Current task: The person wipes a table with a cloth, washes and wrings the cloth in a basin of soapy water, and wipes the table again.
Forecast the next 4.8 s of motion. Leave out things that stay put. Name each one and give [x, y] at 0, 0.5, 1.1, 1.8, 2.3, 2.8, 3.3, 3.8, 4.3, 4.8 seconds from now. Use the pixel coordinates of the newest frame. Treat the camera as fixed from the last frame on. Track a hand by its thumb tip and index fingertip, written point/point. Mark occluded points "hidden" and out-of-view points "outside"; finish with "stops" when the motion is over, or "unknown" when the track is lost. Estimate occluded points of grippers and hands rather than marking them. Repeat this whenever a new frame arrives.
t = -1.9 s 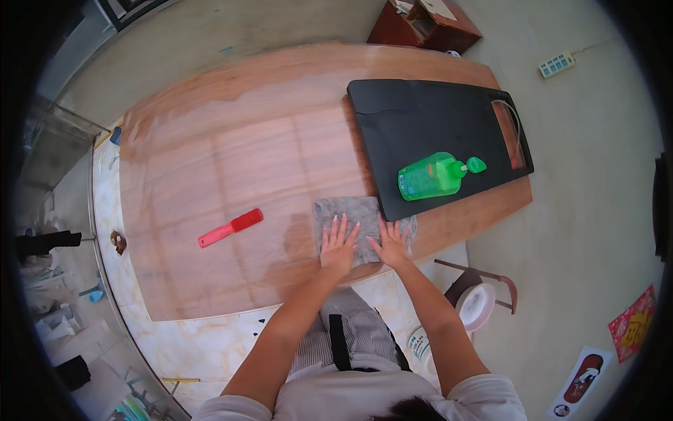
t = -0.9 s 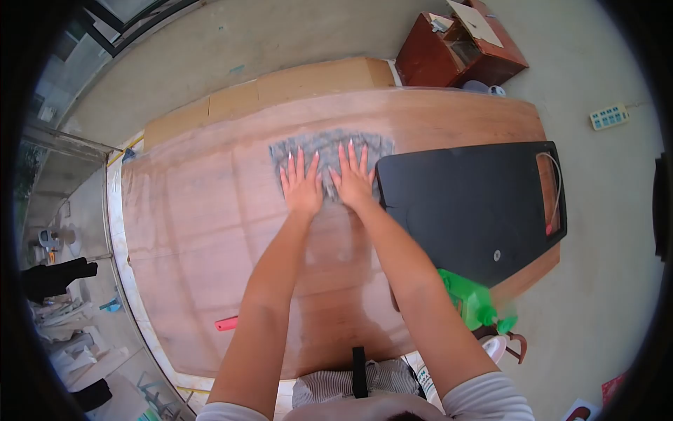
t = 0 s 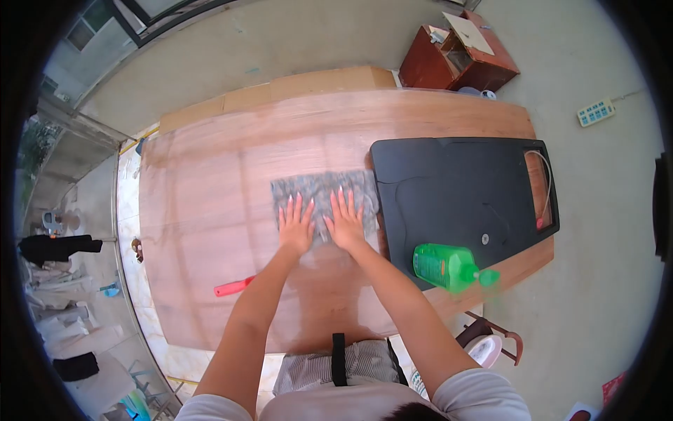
gray cloth: [324, 206] [334, 319] [328, 334] [215, 339] [186, 331] [167, 251] [164, 191] [161, 235] [155, 281] [151, 241]
right hand: [325, 218]/[334, 194] [339, 336]/[343, 316] [338, 350]/[330, 329] [236, 363]/[221, 349] [188, 335]/[185, 318] [165, 244]/[166, 227] [162, 181]/[166, 166] [165, 244]/[168, 228] [155, 297]/[165, 289] [145, 252]/[158, 242]

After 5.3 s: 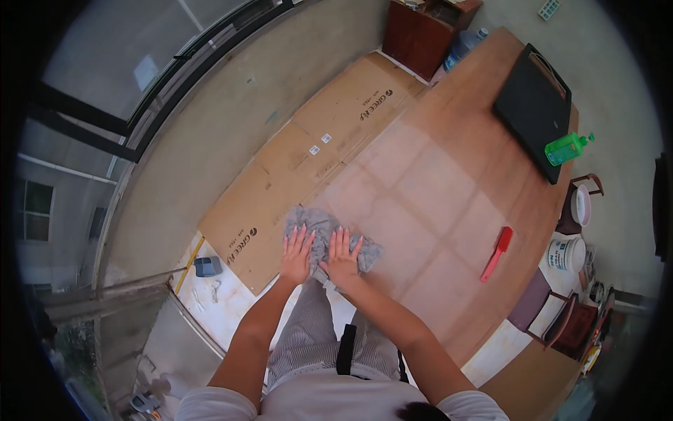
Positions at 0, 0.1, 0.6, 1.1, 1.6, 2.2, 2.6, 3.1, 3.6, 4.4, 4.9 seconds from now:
gray cloth: [328, 243] [318, 232] [341, 256] [388, 278] [461, 159] [458, 161] [421, 273] [417, 336] [418, 333] [455, 302] [471, 279]
red brush: [497, 254] [497, 254] [497, 254] [497, 254] [497, 254] [497, 254] [497, 254] [497, 254] [497, 247] [407, 225] [398, 221]
left hand: [307, 253]/[312, 231] [298, 240]/[302, 218] [324, 268]/[332, 246] [369, 282]/[383, 265] [448, 154]/[462, 142] [445, 159]/[458, 147] [403, 277]/[421, 262] [414, 336]/[423, 322] [485, 280]/[497, 261] [423, 276]/[425, 252] [465, 288]/[474, 272]
right hand: [320, 262]/[335, 232] [310, 248]/[325, 219] [334, 277]/[353, 255] [379, 295]/[402, 276] [457, 164]/[476, 155] [453, 169]/[472, 162] [408, 291]/[433, 279] [422, 343]/[440, 335] [409, 334]/[426, 321] [453, 296]/[465, 281] [464, 290]/[482, 274]

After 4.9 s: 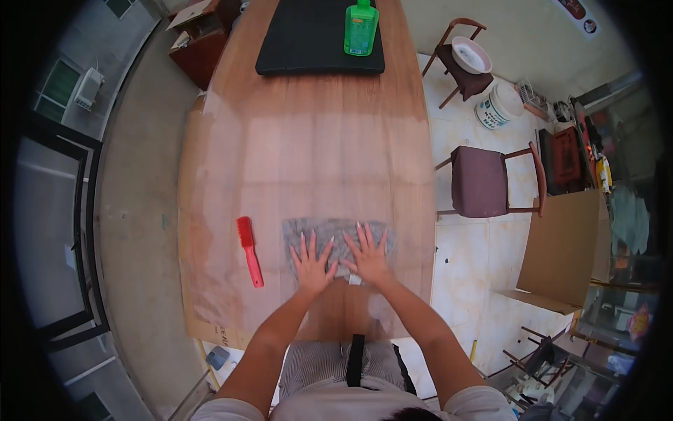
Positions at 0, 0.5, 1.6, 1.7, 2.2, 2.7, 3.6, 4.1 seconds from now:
gray cloth: [336, 248] [333, 126] [351, 242] [354, 264] [366, 321] [372, 307] [375, 122] [375, 99]
left hand: [335, 263]/[331, 242] [329, 133]/[328, 114] [344, 268]/[342, 244] [347, 290]/[347, 267] [359, 344]/[362, 325] [364, 327]/[367, 305] [374, 137]/[374, 114] [371, 106]/[370, 86]
right hand: [342, 262]/[346, 235] [336, 136]/[342, 111] [354, 264]/[359, 240] [359, 286]/[363, 262] unknown

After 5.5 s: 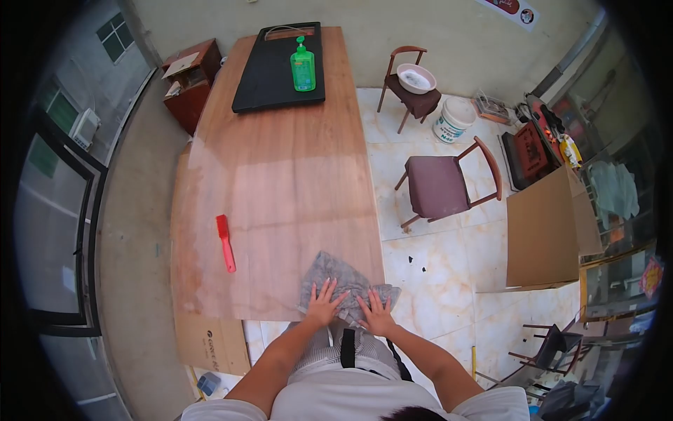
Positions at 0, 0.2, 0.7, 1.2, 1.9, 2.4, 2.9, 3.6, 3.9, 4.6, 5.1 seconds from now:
gray cloth: [348, 289] [344, 291] [271, 304] [205, 303] [192, 259] [190, 216] [187, 258] [206, 164] [217, 142] [209, 132] [222, 104]
left hand: [339, 311]/[348, 292] [330, 311]/[344, 297] [263, 325]/[270, 311] [204, 323]/[201, 308] [191, 273]/[185, 257] [187, 233]/[185, 217] [176, 272]/[180, 256] [199, 170]/[205, 156] [211, 149]/[217, 137] [198, 137]/[206, 126] [212, 111]/[221, 102]
right hand: [358, 322]/[359, 297] [357, 325]/[353, 303] [294, 337]/[281, 316] [210, 326]/[212, 311] [196, 269]/[191, 254] [190, 230]/[191, 215] [186, 279]/[193, 267] [202, 173]/[213, 163] [212, 150]/[221, 140] [202, 143]/[210, 132] [213, 112]/[222, 107]

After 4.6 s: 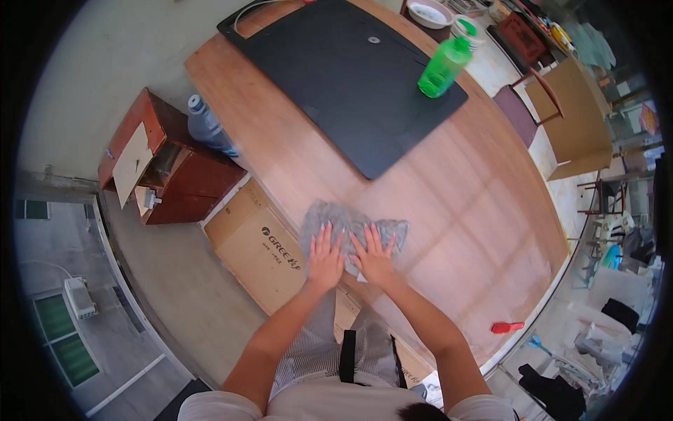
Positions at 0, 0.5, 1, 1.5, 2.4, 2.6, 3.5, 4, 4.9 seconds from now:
gray cloth: [351, 237] [316, 177] [394, 311] [411, 329] [488, 230] [470, 254] [403, 360] [429, 336] [409, 215]
left hand: [344, 257]/[342, 233] [309, 200]/[314, 175] [373, 327]/[391, 314] unknown
right hand: [354, 258]/[353, 235] [317, 201]/[323, 181] [387, 336]/[397, 322] [405, 342]/[414, 329] [485, 241]/[494, 228] [462, 271]/[473, 258] [407, 381]/[416, 369] [399, 344]/[438, 333] [369, 220]/[397, 200]

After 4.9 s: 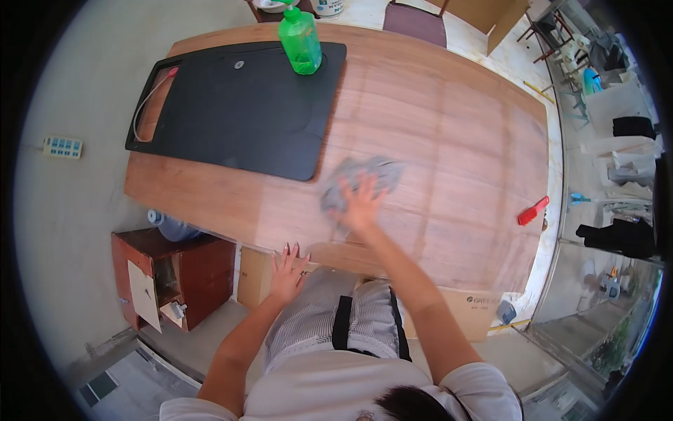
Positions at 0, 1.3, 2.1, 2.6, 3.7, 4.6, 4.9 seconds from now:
gray cloth: [361, 183] [333, 204] [331, 241] [319, 263] [261, 265] [338, 291] [368, 295]
left hand: [305, 277]/[307, 259] [282, 271]/[264, 248] [324, 285]/[324, 257] [299, 269]/[303, 265] [254, 263]/[258, 257] [331, 296]/[330, 279] [360, 300]/[360, 282]
right hand: [330, 212]/[341, 179] [319, 237]/[319, 197] [347, 280]/[333, 257] [326, 290]/[319, 280] [302, 300]/[294, 292] [375, 314]/[371, 305] [397, 316]/[394, 307]

